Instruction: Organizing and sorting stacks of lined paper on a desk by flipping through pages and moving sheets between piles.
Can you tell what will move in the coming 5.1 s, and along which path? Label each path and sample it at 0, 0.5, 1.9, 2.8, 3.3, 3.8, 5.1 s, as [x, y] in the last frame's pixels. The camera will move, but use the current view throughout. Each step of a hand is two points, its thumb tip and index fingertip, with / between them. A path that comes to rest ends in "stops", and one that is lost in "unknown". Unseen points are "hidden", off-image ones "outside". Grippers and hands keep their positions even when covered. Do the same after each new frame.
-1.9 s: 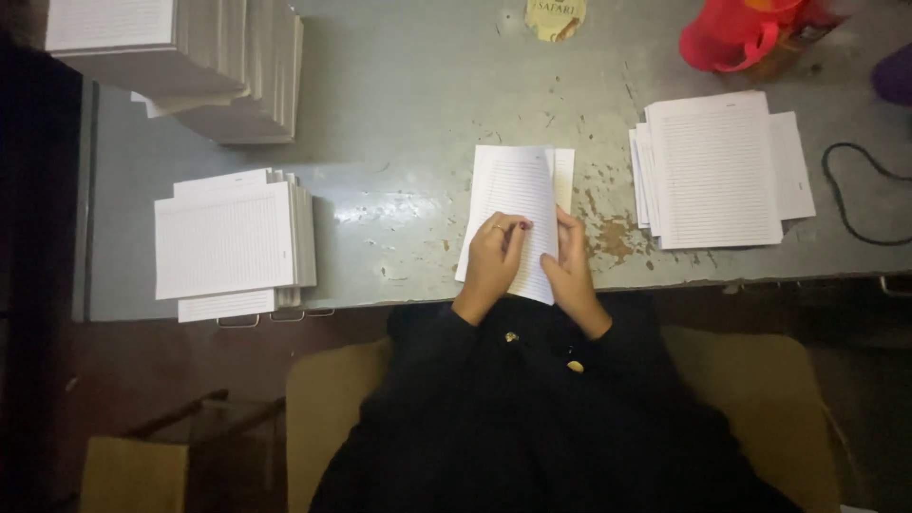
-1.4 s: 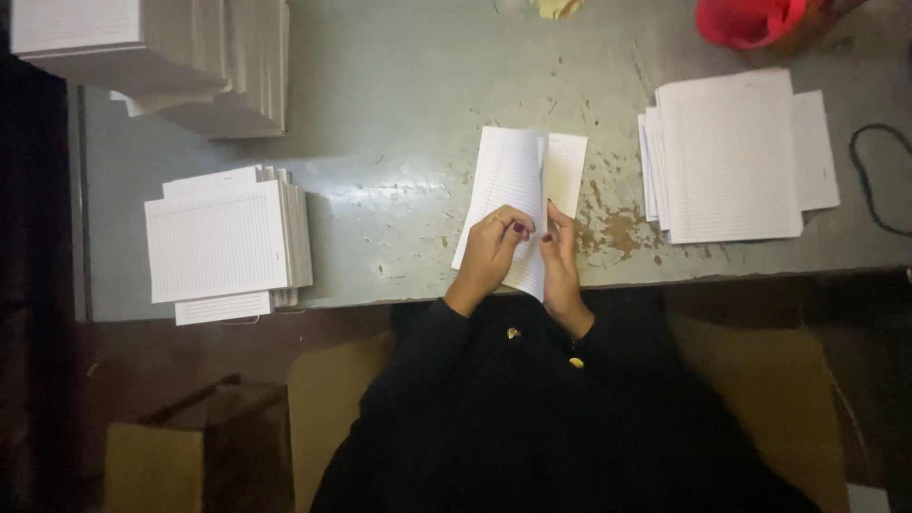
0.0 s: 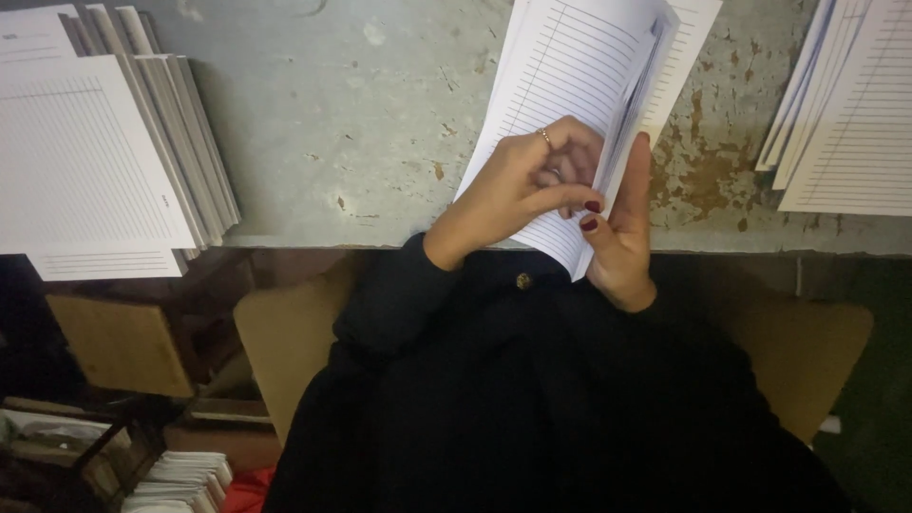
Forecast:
bundle of lined paper: [577, 114] [578, 112] [588, 149] [582, 128] [588, 122] stops
left hand: [603, 198]/[604, 159] [603, 199]/[605, 161] [577, 183]/[616, 149] [605, 197]/[612, 133] [593, 194]/[604, 125] [611, 206]/[620, 134] [596, 195]/[621, 121]

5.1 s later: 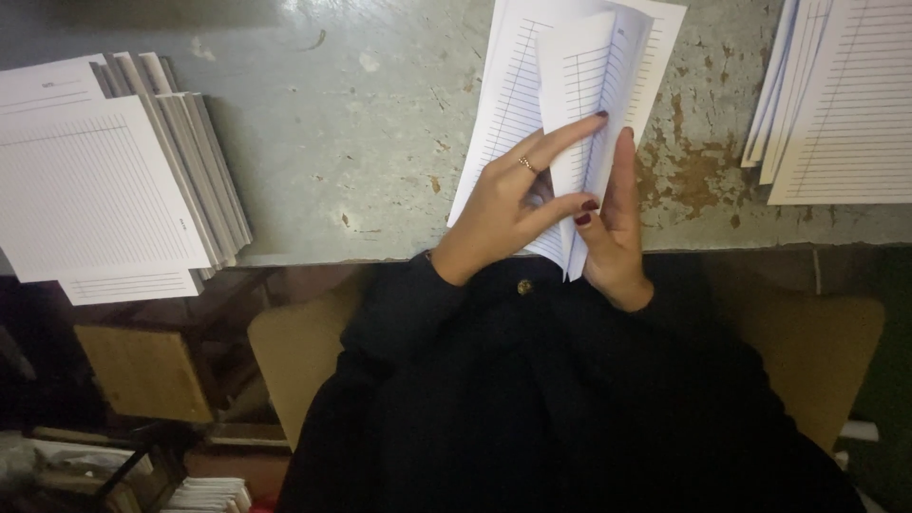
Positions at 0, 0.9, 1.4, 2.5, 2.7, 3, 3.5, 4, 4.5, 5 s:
left hand: [578, 192]/[594, 121] [591, 196]/[598, 122] [588, 193]/[595, 121] [589, 194]/[596, 132] [572, 185]/[582, 121] [580, 190]/[595, 141] [593, 195]/[596, 142] [566, 175]/[571, 101] [591, 195]/[594, 151] [588, 193]/[593, 151]

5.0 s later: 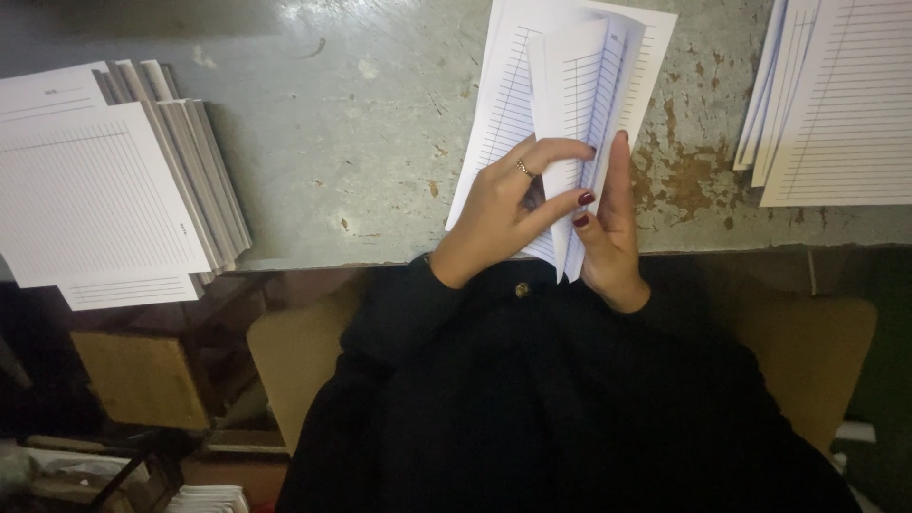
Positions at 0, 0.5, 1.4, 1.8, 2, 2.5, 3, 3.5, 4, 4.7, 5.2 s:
left hand: [583, 195]/[588, 154] [549, 184]/[580, 160] [586, 197]/[587, 168] [560, 186]/[561, 123] [545, 184]/[578, 156] [583, 198]/[584, 166] [584, 196]/[586, 166] [552, 175]/[568, 115] [585, 200]/[585, 170] [584, 196]/[586, 169] [580, 192]/[588, 169]

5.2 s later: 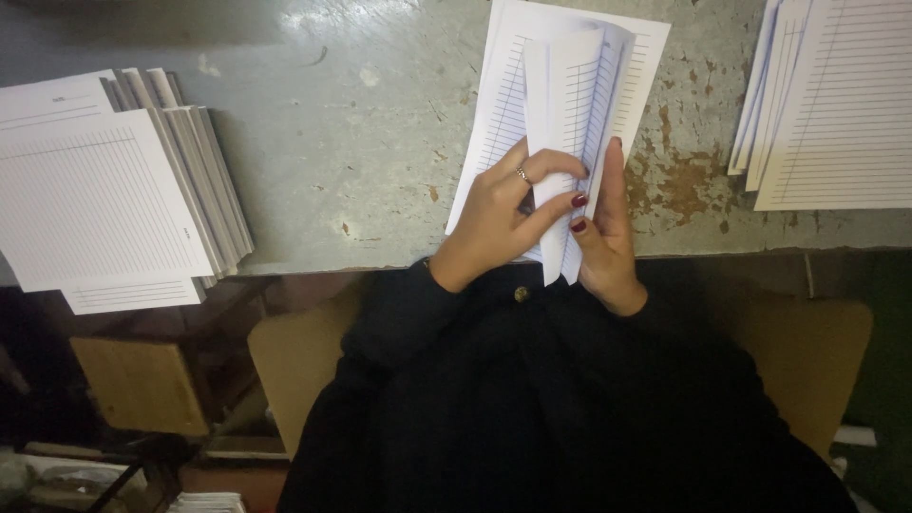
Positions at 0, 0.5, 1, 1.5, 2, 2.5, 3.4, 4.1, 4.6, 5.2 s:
bundle of lined paper: [556, 143] [543, 146] [540, 161] [507, 174] [420, 183] [310, 174] [909, 83] stops
bundle of lined paper: [641, 83] [641, 83] [641, 83] [587, 207] [595, 327] [595, 327] [595, 327] [581, 337] [594, 391] [556, 394]
left hand: [578, 195]/[585, 172] [572, 182]/[572, 173] [569, 195]/[562, 192] [501, 193]/[492, 181] [390, 183]/[332, 143] [313, 226]/[307, 216] [563, 210]/[573, 180] [568, 233]/[557, 183] [571, 235]/[563, 186] [482, 234]/[467, 173]
right hand: [576, 216]/[619, 143] [571, 216]/[615, 144] [571, 220]/[617, 144] [593, 224]/[620, 165] [507, 248]/[512, 196] [404, 235]/[390, 205] [895, 163]/outside [596, 279]/[599, 269] [592, 317]/[634, 263] [593, 320]/[609, 267]

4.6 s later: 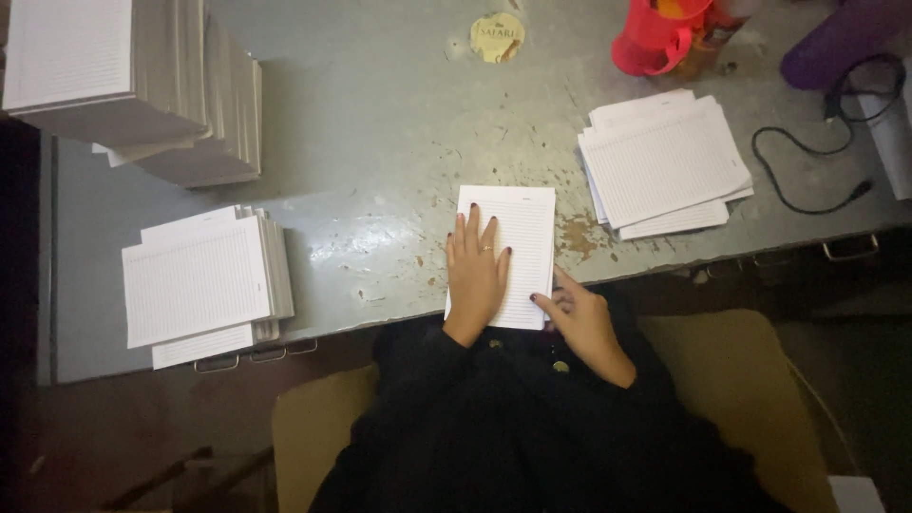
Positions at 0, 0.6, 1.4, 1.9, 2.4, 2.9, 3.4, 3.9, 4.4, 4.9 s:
bundle of lined paper: [503, 256] [485, 265] [488, 265] [478, 229] [486, 228] [476, 231] [489, 231] stops
left hand: [507, 250]/[494, 220] [452, 253]/[442, 231] [441, 275]/[440, 258] [444, 241]/[425, 222] [462, 226]/[437, 208] [465, 215]/[474, 206] [455, 225]/[463, 214] [465, 229]/[453, 197] [461, 220]/[450, 181] [461, 223]/[457, 191]
right hand: [532, 299]/[553, 267] [528, 290]/[526, 250] [521, 263]/[530, 233] [515, 254]/[531, 218] [519, 247]/[527, 210] [504, 253]/[518, 218] [522, 241]/[543, 203] [516, 247]/[546, 204] [523, 245]/[550, 188] [523, 234]/[544, 187]

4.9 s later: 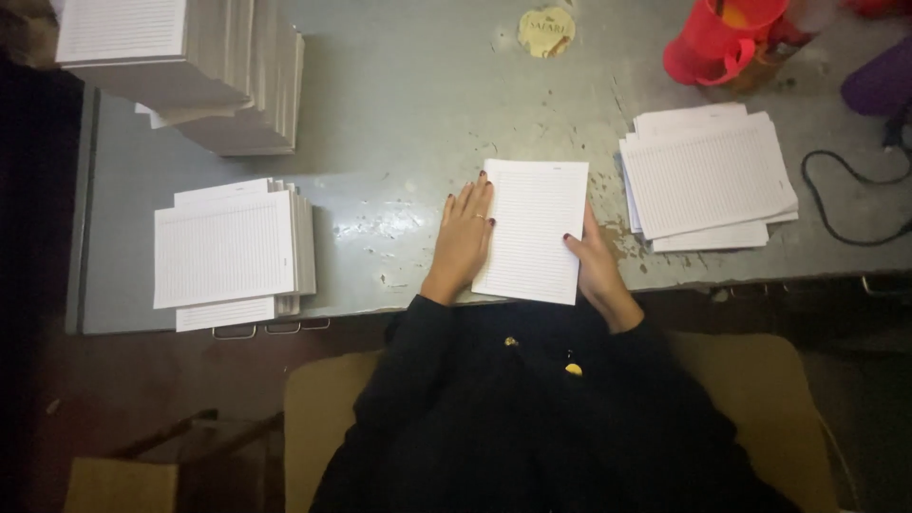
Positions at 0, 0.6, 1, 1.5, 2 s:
bundle of lined paper: [532, 231] [544, 231] [516, 225] [513, 214] [524, 204]
left hand: [491, 219]/[490, 186] [502, 213]/[499, 176] [516, 219]/[523, 212] [504, 210]/[522, 210] [540, 234]/[533, 217]
right hand: [556, 237]/[582, 191] [556, 249]/[599, 203] [529, 256]/[542, 217] [523, 245]/[551, 203] [537, 239]/[564, 206]

